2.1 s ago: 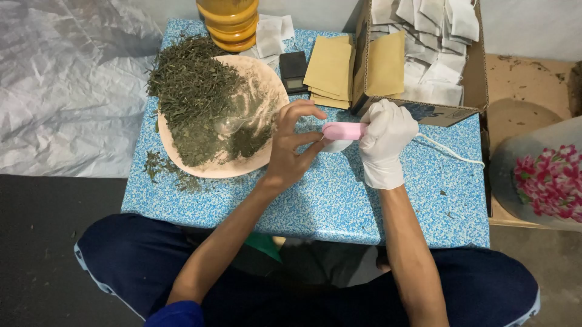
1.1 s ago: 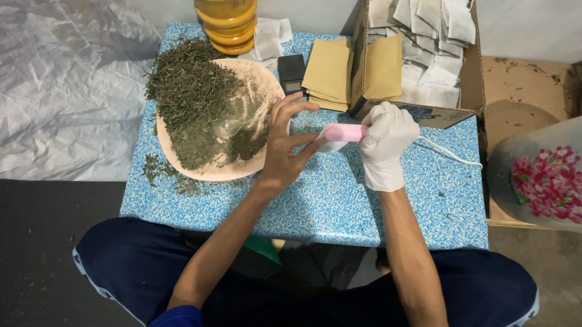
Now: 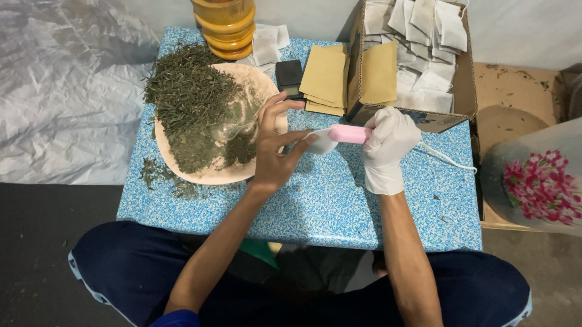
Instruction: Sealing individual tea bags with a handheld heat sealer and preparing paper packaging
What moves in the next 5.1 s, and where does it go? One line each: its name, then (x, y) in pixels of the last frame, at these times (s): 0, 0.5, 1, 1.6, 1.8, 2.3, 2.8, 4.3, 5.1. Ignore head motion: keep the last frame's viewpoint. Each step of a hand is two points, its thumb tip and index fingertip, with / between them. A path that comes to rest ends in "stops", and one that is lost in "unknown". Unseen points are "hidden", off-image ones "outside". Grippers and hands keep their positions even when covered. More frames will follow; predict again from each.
pink handheld heat sealer: (352, 134) (361, 131) (378, 116) (350, 133) stops
white tea bag: (321, 142) (322, 135) (316, 128) (334, 127) (336, 130) (340, 131) (343, 133) (322, 145) (332, 145)
left hand: (315, 134)/(312, 136) (314, 134)/(309, 139) (309, 128)/(303, 133) (326, 131)/(320, 136) (326, 131)/(325, 133) (326, 134)/(328, 134) (329, 137)/(333, 136) (342, 144)/(332, 138) (340, 143)/(335, 146)
right hand: (368, 124)/(374, 129) (389, 117)/(379, 127) (378, 106)/(393, 114) (376, 119)/(367, 124) (372, 122)/(365, 123) (378, 129)/(372, 126) (373, 134)/(375, 129) (371, 125)/(363, 131) (368, 124)/(367, 131)

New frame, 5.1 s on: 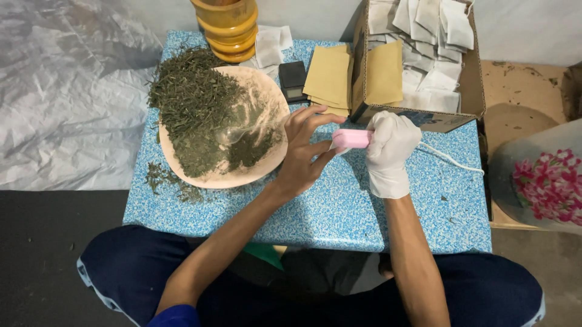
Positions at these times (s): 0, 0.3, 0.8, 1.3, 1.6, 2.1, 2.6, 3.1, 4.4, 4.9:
pink handheld heat sealer: (355, 139) (355, 138) (356, 138) (361, 136) (364, 134) (364, 133) (371, 130) (383, 127) (354, 140) (351, 139)
white tea bag: (339, 148) (338, 149) (338, 148) (335, 142) (330, 140) (328, 138) (323, 129) (316, 128) (340, 138) (337, 143)
left hand: (347, 146)/(342, 149) (346, 146)/(341, 148) (346, 145)/(341, 149) (342, 139)/(338, 141) (335, 136)/(333, 136) (329, 132)/(329, 132) (318, 128)/(316, 134) (311, 126)/(312, 132) (337, 142)/(331, 143) (337, 144)/(333, 145)
right hand: (374, 126)/(373, 132) (376, 124)/(373, 132) (377, 123)/(375, 133) (380, 120)/(379, 130) (379, 120)/(382, 130) (382, 121)/(383, 129) (387, 122)/(386, 127) (407, 117)/(399, 128) (374, 128)/(370, 130) (375, 138)/(367, 132)

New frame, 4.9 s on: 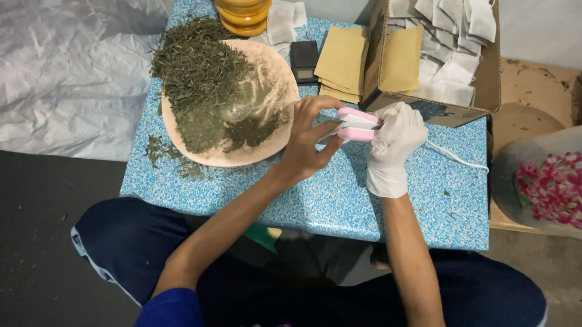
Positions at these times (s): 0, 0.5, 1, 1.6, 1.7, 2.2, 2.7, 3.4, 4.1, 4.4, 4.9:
pink handheld heat sealer: (361, 126) (358, 125) (357, 125) (351, 131) (348, 132) (347, 133) (361, 126) (360, 126) (360, 126) (364, 127) (368, 126)
white tea bag: (347, 129) (346, 137) (345, 139) (325, 136) (323, 141) (321, 140) (337, 133) (346, 136) (344, 133) (346, 135) (347, 130)
left hand: (348, 130)/(343, 131) (347, 128)/(347, 127) (344, 126)/(345, 131) (358, 150)/(347, 120) (357, 146)/(351, 119) (354, 139)/(355, 124) (351, 133)/(345, 126) (351, 130)/(333, 131) (352, 130)/(349, 134) stops
right hand: (387, 127)/(377, 120) (387, 124)/(375, 122) (384, 119)/(373, 121) (387, 122)/(372, 128) (379, 119)/(369, 128) (362, 120)/(370, 127) (385, 115)/(379, 124) (374, 119)/(381, 124) (372, 121)/(382, 120) (383, 113)/(384, 122) (395, 111)/(385, 121)

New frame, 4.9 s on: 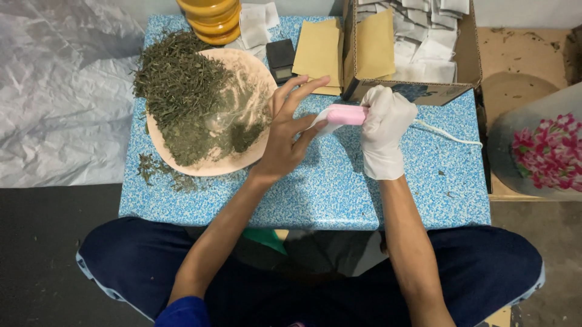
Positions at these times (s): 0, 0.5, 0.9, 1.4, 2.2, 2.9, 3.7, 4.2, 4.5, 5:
pink handheld heat sealer: (349, 114) (353, 114) (355, 113) (366, 107) (355, 105) (338, 109) (336, 113) stops
white tea bag: (325, 122) (319, 117) (318, 115) (310, 109) (319, 116) (324, 123) (327, 128) (324, 129) stops
left hand: (330, 120)/(328, 126) (320, 114)/(327, 116) (313, 113)/(322, 114) (302, 110)/(312, 113) (308, 108)/(312, 113) (314, 114)/(322, 116) (320, 120)/(322, 120) (319, 118)/(315, 120) stops
right hand: (372, 96)/(366, 107) (380, 94)/(370, 107) (383, 94)/(373, 108) (374, 90)/(383, 102) (365, 94)/(368, 104) (368, 98)/(356, 106) (363, 98)/(353, 111) stops

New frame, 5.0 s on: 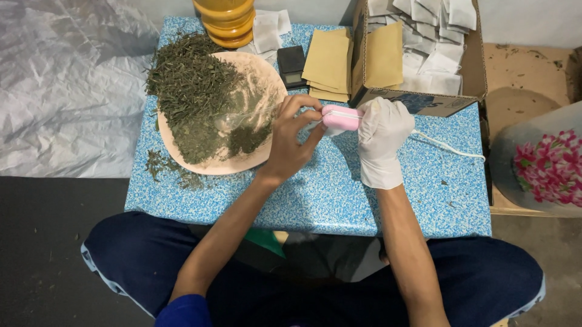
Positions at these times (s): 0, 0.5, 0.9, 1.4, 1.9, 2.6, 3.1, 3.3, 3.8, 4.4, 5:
pink handheld heat sealer: (344, 118) (343, 118) (342, 118) (333, 125) (331, 126) (335, 127) (336, 128) (336, 128) (347, 121) (352, 122) (356, 121)
white tea bag: (333, 131) (332, 131) (332, 132) (313, 134) (307, 135) (310, 136) (309, 137) (310, 136) (334, 136) (336, 133) (335, 128)
left hand: (328, 121)/(325, 123) (329, 120)/(324, 124) (329, 120)/(321, 123) (341, 138)/(332, 102) (339, 133)/(337, 119) (342, 134)/(340, 118) (343, 136)/(341, 120) (343, 137)/(341, 118) (338, 130)/(330, 129) (340, 130)/(335, 131) (337, 126)/(335, 126)
right hand: (374, 105)/(361, 117) (374, 105)/(361, 117) (374, 106)/(360, 119) (355, 113)/(354, 120) (351, 116)/(354, 122) (350, 121)/(361, 120) (360, 112)/(358, 121) (359, 113)/(360, 120) (368, 108)/(368, 117) (378, 106)/(372, 118) (383, 104)/(375, 116)

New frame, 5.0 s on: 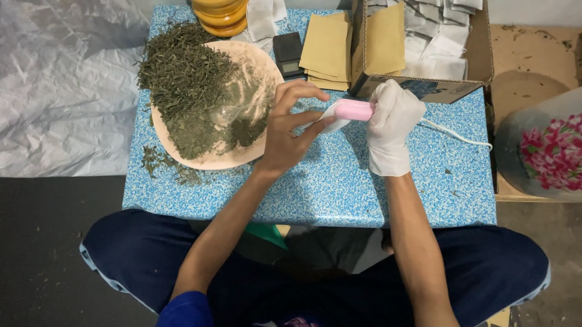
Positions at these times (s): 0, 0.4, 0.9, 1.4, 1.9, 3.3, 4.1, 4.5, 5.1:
pink handheld heat sealer: (356, 110) (360, 109) (391, 95) (362, 100) (354, 110) (351, 107) (348, 103) (345, 107) (341, 112)
white tea bag: (333, 119) (329, 118) (314, 102) (319, 107) (319, 111) (323, 122) (324, 103) (326, 108) (329, 117)
left hand: (335, 117)/(333, 117) (330, 115)/(326, 116) (308, 105)/(307, 109) (318, 104)/(315, 111) (317, 110)/(312, 116) (326, 119)/(319, 123) (321, 113)/(316, 112) (322, 110)/(317, 112) (325, 117)/(324, 115)
right hand: (383, 91)/(375, 105) (384, 91)/(379, 104) (412, 82)/(407, 97) (378, 82)/(377, 96) (382, 96)/(370, 102) (375, 94)/(368, 101) (369, 87)/(365, 98) (367, 95)/(361, 100) (365, 97)/(354, 105)

